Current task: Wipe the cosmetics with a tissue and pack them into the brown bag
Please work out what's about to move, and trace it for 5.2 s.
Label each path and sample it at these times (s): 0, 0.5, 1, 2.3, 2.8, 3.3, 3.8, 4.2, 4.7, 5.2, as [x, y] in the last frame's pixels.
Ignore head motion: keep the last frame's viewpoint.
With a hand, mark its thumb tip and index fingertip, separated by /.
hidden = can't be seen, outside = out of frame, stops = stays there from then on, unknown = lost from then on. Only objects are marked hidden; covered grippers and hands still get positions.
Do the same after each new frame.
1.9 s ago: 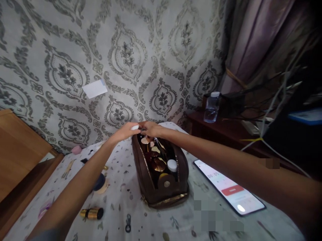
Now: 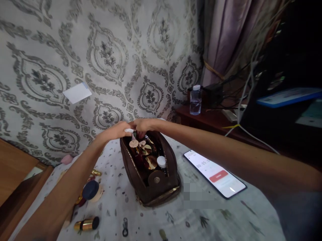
white tissue: [129, 131] [123, 126] [113, 133] [97, 166] [73, 192] [28, 220] [61, 191] [80, 169] [65, 209] outside
black cosmetic tube: [76, 172] [76, 172] [76, 172] [76, 172] [76, 172] [76, 172] [76, 172] [74, 178] [69, 191] [68, 229]
left hand: [133, 134]/[127, 136] [128, 130]/[132, 128] [120, 133]/[123, 130] [104, 163]/[108, 160] [83, 187]/[89, 183] [39, 210]/[45, 203] [62, 183]/[67, 178] [83, 166]/[81, 166] [70, 196]/[74, 188] [75, 235]/[70, 207]

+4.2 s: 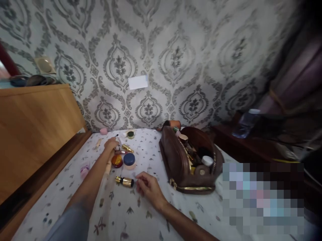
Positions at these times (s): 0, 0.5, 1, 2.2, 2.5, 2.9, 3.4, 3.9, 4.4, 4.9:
white tissue: [118, 142] [123, 162] [133, 195] [137, 199] [129, 201] [128, 216] [125, 208] [124, 206] [124, 209] [128, 232]
black cosmetic tube: [119, 146] [127, 151] [131, 175] [135, 172] [138, 178] [141, 198] [126, 191] [128, 186] [136, 179] [148, 197]
left hand: [121, 141]/[118, 140] [129, 155]/[129, 151] [136, 180]/[132, 162] [143, 191]/[141, 184] [135, 194]/[132, 194] [137, 204]/[133, 212] [131, 186]/[129, 191] [128, 192]/[131, 189] [132, 202]/[133, 190] [141, 212]/[139, 199]
right hand: [136, 180]/[136, 180] [141, 171]/[137, 167] [132, 203]/[130, 184] [138, 198]/[135, 179] [141, 191]/[139, 182] [148, 185]/[150, 187] [133, 204]/[135, 197] [129, 215]/[135, 204] [134, 205]/[137, 198] [137, 204]/[139, 201]

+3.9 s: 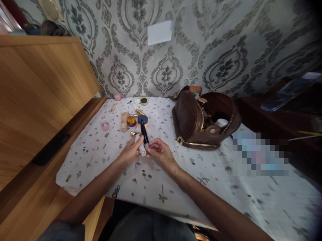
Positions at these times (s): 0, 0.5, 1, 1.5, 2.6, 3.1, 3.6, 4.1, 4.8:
white tissue: [141, 147] [141, 148] [145, 159] [143, 156] [144, 150] [146, 153] [130, 134] [140, 143] [129, 132]
black cosmetic tube: [144, 135] [151, 131] [162, 141] [152, 138] [147, 134] [141, 135] [138, 147] [140, 138] [138, 144]
left hand: [145, 137]/[147, 138] [148, 144]/[148, 138] [156, 148]/[153, 144] [149, 138]/[148, 140] [145, 150]/[147, 138] [146, 158]/[149, 149] [131, 134]/[134, 130] [141, 143]/[143, 139] [129, 128]/[130, 124]
right hand: [146, 150]/[149, 146] [150, 145]/[152, 143] [153, 143]/[154, 144] [150, 146]/[150, 141] [144, 154]/[148, 146] [145, 158]/[147, 148] [139, 161]/[141, 154] [143, 154]/[143, 149] [143, 156]/[141, 155]

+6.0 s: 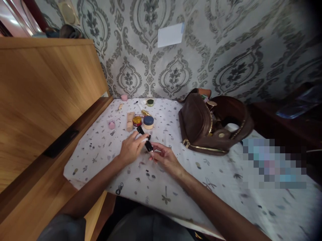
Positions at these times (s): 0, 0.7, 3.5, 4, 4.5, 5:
white tissue: [143, 144] [138, 129] [167, 125] [163, 127] [157, 130] [149, 114]
left hand: [144, 140]/[148, 133] [139, 131]/[139, 130] [172, 114]/[170, 124] [169, 115]/[167, 127] [163, 126]/[156, 135] [142, 107]/[145, 106]

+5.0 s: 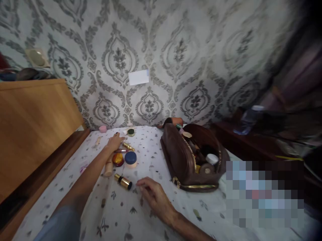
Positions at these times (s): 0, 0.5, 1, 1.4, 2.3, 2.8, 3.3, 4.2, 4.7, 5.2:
white tissue: [129, 153] [123, 138] hidden hidden [128, 219] [143, 215] [150, 211] [137, 219] [133, 222] [115, 205]
white tube with black cap: [126, 140] [130, 141] [145, 153] [157, 162] [139, 200] [138, 202] [135, 197] [134, 195] [134, 196] [138, 204]
left hand: [122, 140]/[125, 139] [126, 137]/[124, 140] [140, 150]/[143, 150] [151, 162]/[157, 161] [115, 239]/[129, 216] [139, 222]/[147, 208] [138, 213]/[147, 197] [143, 209]/[141, 203] [143, 212]/[138, 202] [128, 195]/[122, 191]
right hand: [140, 188]/[136, 188] [147, 184]/[144, 179] [148, 193]/[147, 188] [164, 186]/[158, 181] [139, 233]/[135, 222] [148, 217]/[148, 214] [149, 212]/[156, 211] [147, 222]/[149, 216] [146, 222]/[150, 219] [146, 223]/[148, 225]

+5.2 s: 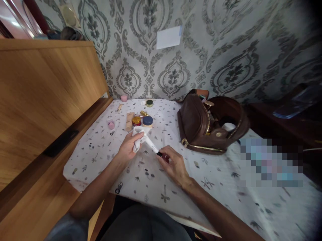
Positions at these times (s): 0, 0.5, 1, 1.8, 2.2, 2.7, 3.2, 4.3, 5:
white tissue: [137, 139] [136, 140] [151, 154] [165, 143] [169, 148] [170, 149] [167, 150] [164, 148] [137, 118]
white tube with black cap: [152, 145] [148, 146] [158, 140] [194, 132] [240, 76] [214, 95] hidden hidden hidden
left hand: [147, 133]/[142, 133] [142, 128]/[138, 135] [159, 152]/[154, 154] [174, 129]/[166, 135] [176, 138]/[169, 144] [176, 139]/[170, 145] [171, 140]/[166, 145] [171, 143]/[169, 147] [138, 120]/[141, 115]
right hand: [157, 154]/[158, 157] [155, 156]/[155, 159] [162, 147]/[161, 144] [218, 130]/[205, 127] [251, 69]/[252, 71] [215, 88]/[213, 92] [215, 116]/[213, 116] [176, 162]/[171, 162] [159, 150]/[155, 151]

